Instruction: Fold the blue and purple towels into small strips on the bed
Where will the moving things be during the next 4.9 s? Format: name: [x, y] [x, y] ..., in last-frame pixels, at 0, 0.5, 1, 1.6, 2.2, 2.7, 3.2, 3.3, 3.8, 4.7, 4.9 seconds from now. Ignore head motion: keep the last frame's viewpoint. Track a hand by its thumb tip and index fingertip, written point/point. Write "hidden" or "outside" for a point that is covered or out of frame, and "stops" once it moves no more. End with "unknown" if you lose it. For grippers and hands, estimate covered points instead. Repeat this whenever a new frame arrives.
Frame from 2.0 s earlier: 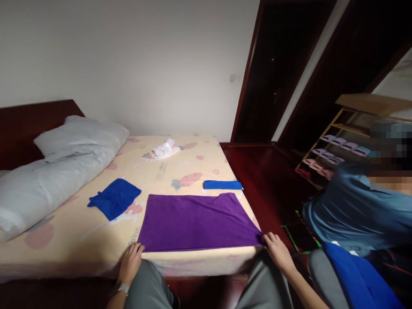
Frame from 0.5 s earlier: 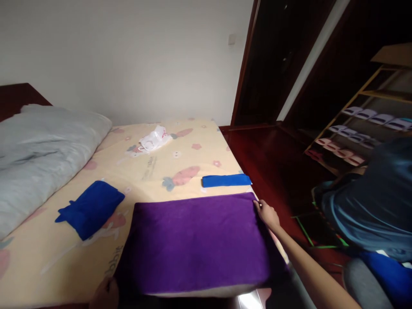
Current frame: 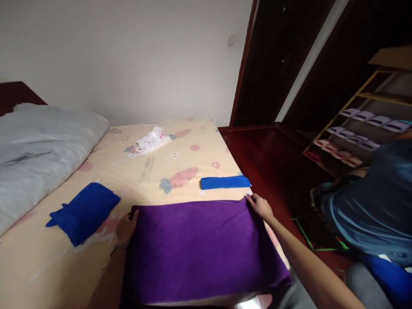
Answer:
purple towel: [198, 251] [201, 244] [197, 242] [199, 245] [196, 244] [186, 247] [164, 256] [162, 257] [160, 255] outside [196, 242]
left hand: [136, 213]/[132, 215] [142, 204]/[140, 201] [123, 275]/[118, 270] [139, 275]/[141, 268] [298, 280]/[290, 272] [227, 286]/[225, 284] outside/[119, 307] [117, 307]/[118, 305] [112, 296]/[114, 290] [104, 253]/[110, 237] [163, 194]/[161, 194]
right hand: [248, 195]/[250, 198] [255, 193]/[257, 196] [285, 255]/[290, 266] [286, 237]/[281, 237] [256, 192]/[256, 195] [225, 189]/[222, 187] [143, 204]/[143, 203] [141, 205]/[140, 205] [143, 194]/[146, 194] [306, 249]/[299, 236] [232, 192]/[232, 191]

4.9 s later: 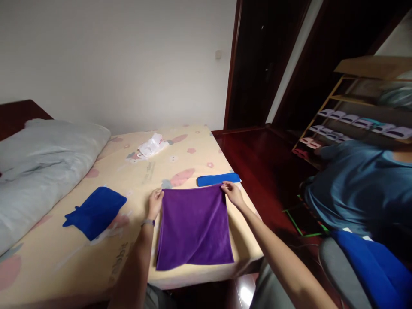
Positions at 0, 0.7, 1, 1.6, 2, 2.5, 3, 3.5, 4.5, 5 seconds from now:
purple towel: [194, 227] [196, 229] [199, 238] [199, 238] [199, 238] [199, 234] [199, 234] [197, 235] [198, 231] [197, 227]
left hand: [165, 190]/[164, 191] [163, 261]/[160, 271] [167, 281]/[164, 285] [161, 255]/[162, 259] [171, 210]/[170, 214] [169, 224]/[167, 224] [161, 271]/[161, 276] [166, 281]/[166, 269] [163, 266]/[165, 263] [160, 256]/[163, 249]
right hand: [222, 185]/[222, 184] [239, 250]/[243, 253] [244, 262]/[249, 265] [244, 250]/[243, 248] [221, 199]/[221, 201] [225, 211]/[226, 211] [245, 258]/[248, 267] [244, 267]/[240, 256] [242, 250]/[239, 249] [241, 244]/[236, 241]

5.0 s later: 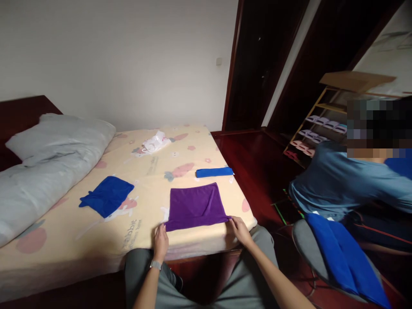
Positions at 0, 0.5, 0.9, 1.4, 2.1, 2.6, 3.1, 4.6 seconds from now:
left hand: [165, 228]/[167, 224] [168, 230]/[168, 224] [169, 229]/[167, 222] [166, 231]/[170, 226] [185, 236]/[186, 223] [169, 234]/[175, 226] [163, 237]/[173, 227] [166, 226]/[166, 222]
right hand: [230, 219]/[227, 219] [226, 217]/[224, 219] [227, 216]/[224, 216] [228, 218]/[225, 211] [217, 230]/[214, 217] [227, 228]/[220, 218] [233, 226]/[221, 219] [228, 215]/[227, 214]

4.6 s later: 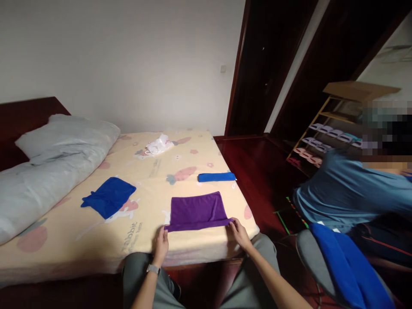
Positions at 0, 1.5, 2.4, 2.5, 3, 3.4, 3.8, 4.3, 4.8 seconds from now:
purple towel: [198, 212] [198, 219] [197, 218] [197, 218] [197, 217] [198, 213] [198, 218] [198, 218] [198, 221]
left hand: [166, 230]/[166, 226] [167, 238]/[166, 234] [181, 240]/[183, 226] [176, 240]/[180, 227] [170, 237]/[175, 229] [167, 227]/[168, 223] [173, 233]/[167, 227] [169, 226]/[170, 221] [169, 229]/[169, 224]
right hand: [230, 221]/[228, 220] [230, 226]/[228, 229] [222, 235]/[218, 222] [224, 235]/[218, 222] [229, 230]/[223, 221] [229, 223]/[225, 220] [229, 222]/[226, 221] [228, 217]/[226, 220] [229, 221]/[227, 216]

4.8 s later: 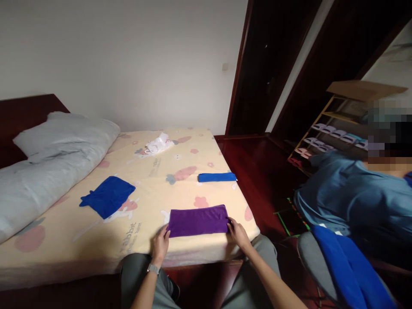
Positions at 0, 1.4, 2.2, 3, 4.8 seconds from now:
purple towel: [198, 221] [198, 216] [198, 211] [197, 210] [222, 181]
left hand: [168, 230]/[168, 224] [171, 222]/[170, 219] [192, 218]/[192, 206] unknown
right hand: [229, 222]/[228, 216] [227, 219]/[224, 217] [206, 218]/[203, 205] [222, 204]/[222, 210] unknown

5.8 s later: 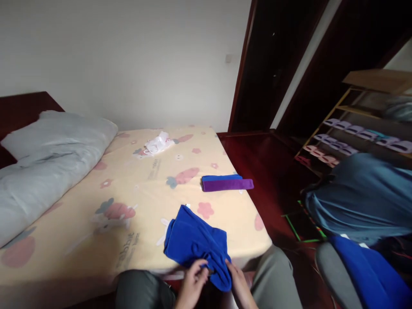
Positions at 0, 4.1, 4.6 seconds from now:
blue towel: [196, 243] [198, 235] [201, 237]
left hand: [205, 268]/[206, 266] [136, 254]/[136, 251] [141, 238]/[142, 236]

